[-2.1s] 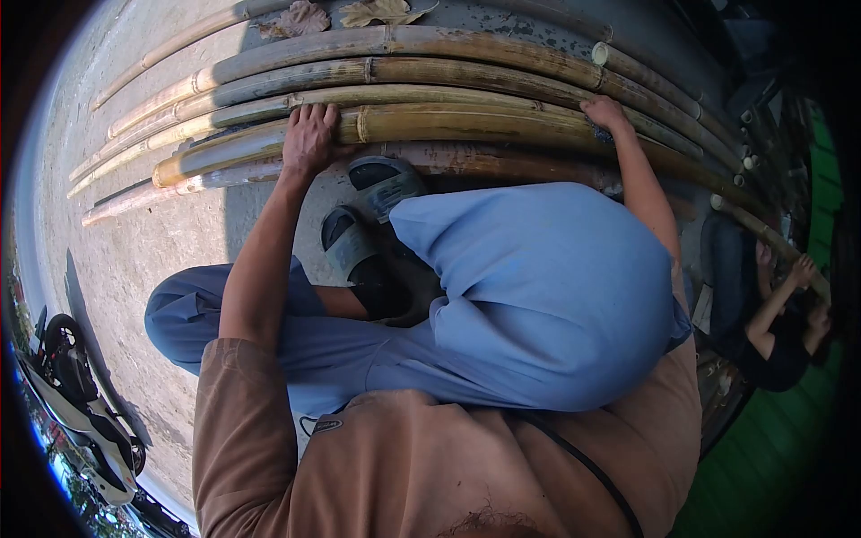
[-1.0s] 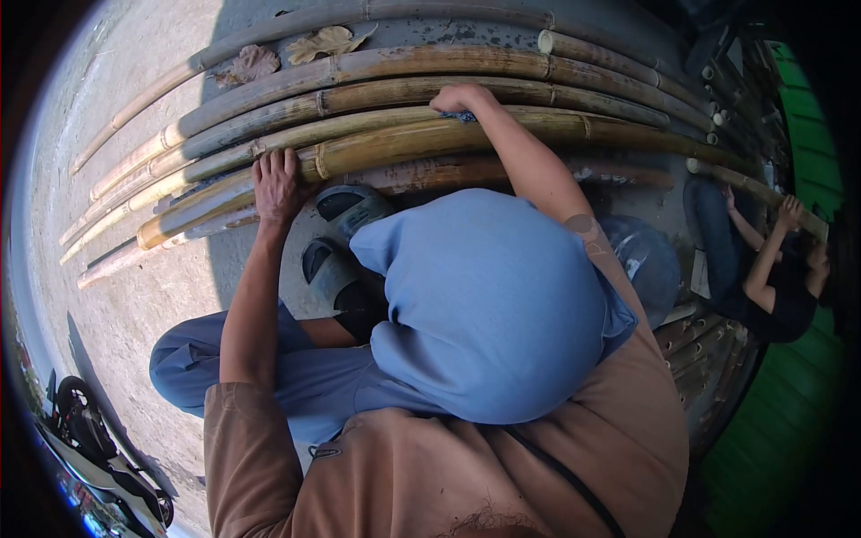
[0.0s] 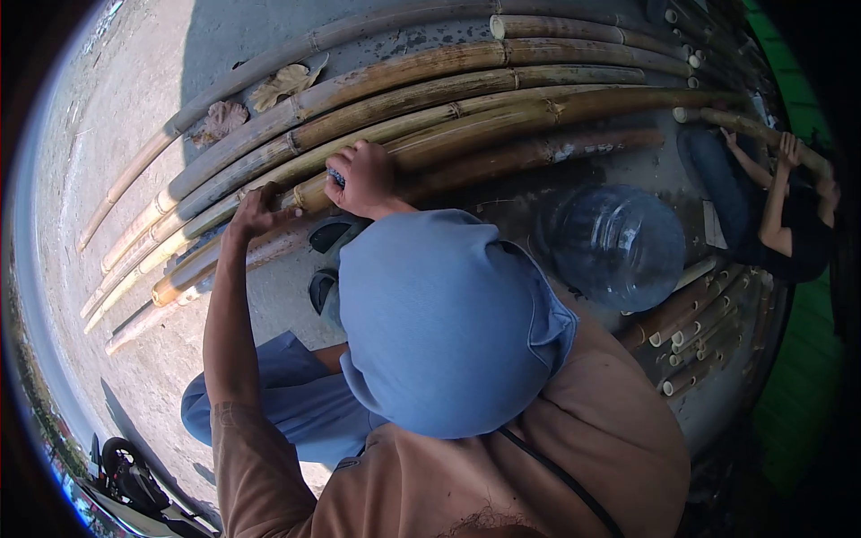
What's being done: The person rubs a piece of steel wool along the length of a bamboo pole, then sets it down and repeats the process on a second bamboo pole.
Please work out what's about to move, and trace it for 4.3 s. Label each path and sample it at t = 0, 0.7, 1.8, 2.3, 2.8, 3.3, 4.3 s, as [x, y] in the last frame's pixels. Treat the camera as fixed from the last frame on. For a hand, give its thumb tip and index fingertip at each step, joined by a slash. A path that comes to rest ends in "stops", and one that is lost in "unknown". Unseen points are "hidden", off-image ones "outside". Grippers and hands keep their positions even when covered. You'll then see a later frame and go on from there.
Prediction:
steel wool pad: [335, 176] [341, 165] [431, 122] [399, 130] [519, 102] [306, 173] [450, 125]
left hand: [299, 213]/[280, 191] [291, 185]/[285, 189] [286, 182]/[283, 180] [284, 185]/[284, 182] [293, 174]/[280, 193] [288, 188]/[286, 185] [289, 176]/[282, 188]
right hand: [340, 171]/[342, 161] [349, 158]/[352, 151] [427, 121]/[432, 115] [397, 129]/[404, 123] [508, 99]/[514, 96] [309, 172]/[311, 163] [421, 133]/[433, 115]

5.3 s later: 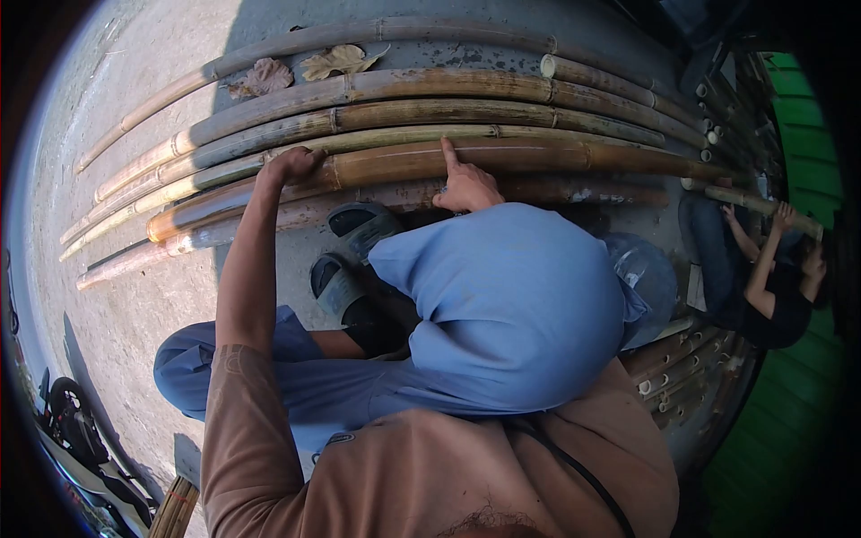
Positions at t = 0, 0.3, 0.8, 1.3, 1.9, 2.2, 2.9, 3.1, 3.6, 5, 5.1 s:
steel wool pad: [451, 196] [449, 184] [525, 192] [614, 299] [613, 273] [656, 291] [494, 207] [488, 194] [536, 129] [582, 135] [568, 131]
thick golden-brown bamboo pole: [401, 161] [364, 168] [431, 151] [437, 153] [438, 152] [436, 150] [440, 144] [431, 149] [429, 143] [399, 147] [389, 147]
left hand: [325, 151]/[309, 163] [287, 166]/[281, 170] [205, 192]/[194, 200] [312, 186]/[302, 157] [313, 192]/[311, 156] [307, 193]/[304, 164] [301, 188]/[292, 167] [303, 188]/[293, 167] [315, 179]/[298, 139] [274, 158]/[266, 150] [266, 158]/[259, 152]
right hand: [439, 200]/[452, 139] [445, 189]/[451, 147] [529, 182]/[545, 174] [612, 302]/[611, 291] [602, 274]/[598, 270] [647, 283]/[658, 268] [486, 205]/[496, 207] [483, 190]/[495, 191] [525, 120]/[537, 116] [572, 129]/[577, 126] [562, 125]/[566, 122]

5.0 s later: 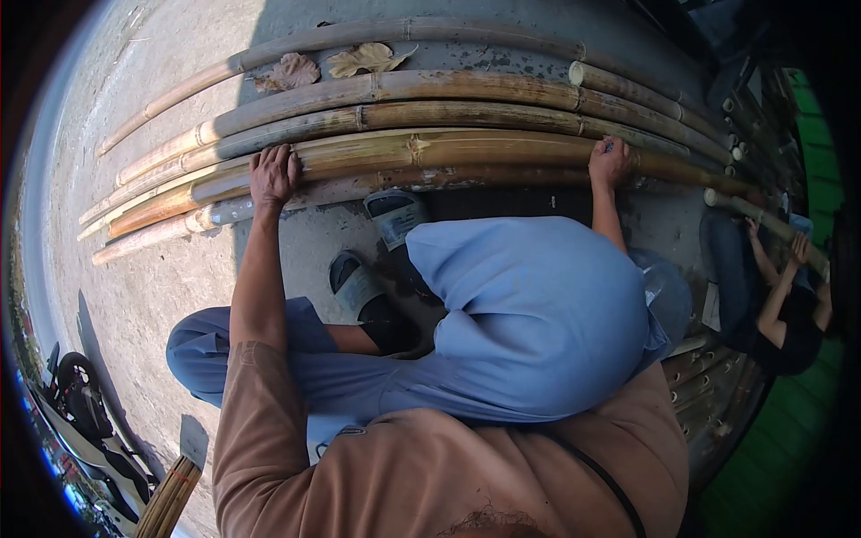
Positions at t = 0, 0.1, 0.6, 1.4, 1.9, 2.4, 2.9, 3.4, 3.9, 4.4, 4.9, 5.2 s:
steel wool pad: [607, 145] [593, 141] [466, 125] [466, 138] [477, 126] [550, 128] [416, 133] [541, 130] [552, 135] [400, 142] [591, 138] [439, 132]
left hand: [299, 153]/[291, 145] [291, 153]/[284, 146] [342, 137]/[334, 140] [354, 144]/[345, 138] [353, 130]/[345, 129] [354, 147]/[343, 137] [356, 129]/[347, 134] [354, 129]/[348, 132] [349, 137]/[343, 136] [372, 131]/[359, 130] [375, 173]/[358, 132] [379, 166]/[364, 128]
right hand: [597, 139]/[602, 136] [587, 134]/[591, 131] [468, 120]/[473, 120] [466, 132]/[469, 129] [478, 123]/[482, 122] [542, 123]/[545, 122] [417, 131]/[422, 127] [537, 125]/[541, 123] [534, 126]/[535, 124] [399, 139]/[401, 133] [582, 130]/[584, 126] [444, 125]/[447, 122]

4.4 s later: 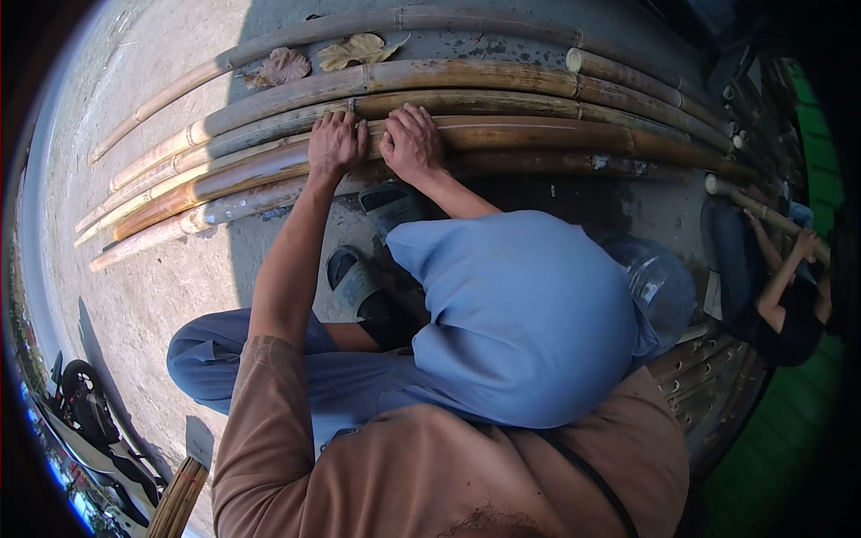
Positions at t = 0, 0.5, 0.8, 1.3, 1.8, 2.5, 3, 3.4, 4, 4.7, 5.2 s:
steel wool pad: [394, 134] [591, 126] [434, 123] [591, 118] [423, 123] [397, 133] [569, 118] [428, 125] [408, 132] [511, 112] [558, 127]
left hand: [364, 124]/[352, 123] [369, 166]/[350, 125] [373, 159]/[357, 121] [378, 157]/[352, 125] [379, 158]/[352, 124] [382, 153]/[358, 117] stops
right hand: [392, 131]/[395, 124] [582, 118]/[583, 114] [439, 115]/[442, 112] [582, 114]/[585, 111] [426, 119]/[429, 112] [398, 127]/[400, 121] [561, 114]/[567, 109] [432, 121]/[434, 112] [414, 128]/[415, 117] [508, 107]/[511, 103] [553, 120]/[555, 114]

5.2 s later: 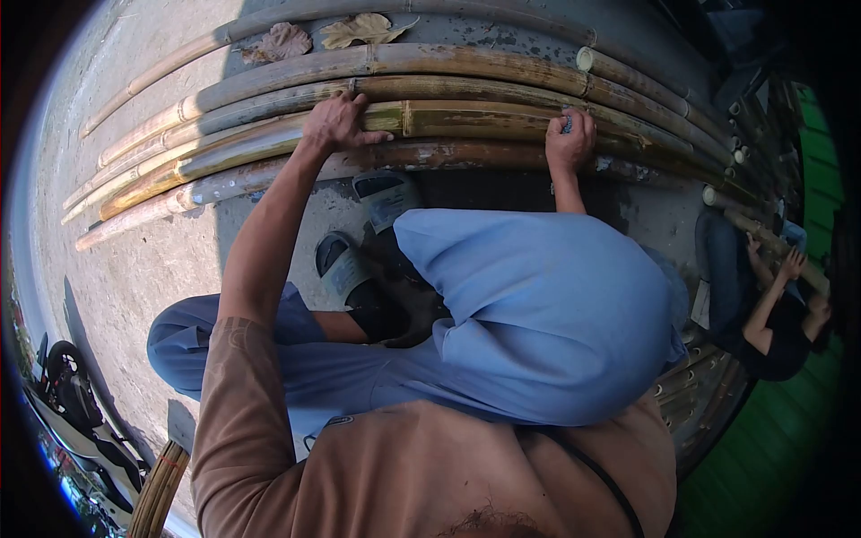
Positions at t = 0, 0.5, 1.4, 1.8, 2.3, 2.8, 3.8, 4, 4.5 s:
steel wool pad: [566, 125] [404, 95] [407, 107] [581, 118] [504, 99] [411, 107] [462, 106] [593, 131] [414, 115]
right hand: [561, 118]/[564, 112] [399, 117]/[401, 104] [410, 102]/[416, 93] [575, 110]/[580, 109] [502, 97]/[508, 96] [419, 104]/[425, 98] [464, 104]/[466, 95] [583, 123]/[588, 119] [419, 112]/[421, 103]

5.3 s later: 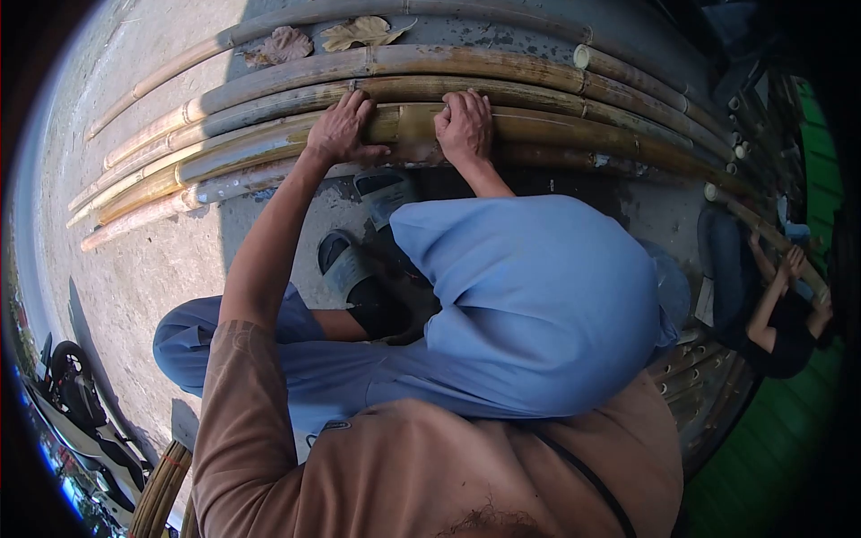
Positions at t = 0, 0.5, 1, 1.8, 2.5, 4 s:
steel wool pad: [448, 114] [471, 111] [585, 121] [583, 118] [572, 115] [536, 106]
right hand: [452, 108]/[454, 99] [470, 107]/[471, 98] [577, 113]/[580, 109] [576, 112]/[578, 108] [564, 108]/[566, 104] [530, 103]/[533, 99]

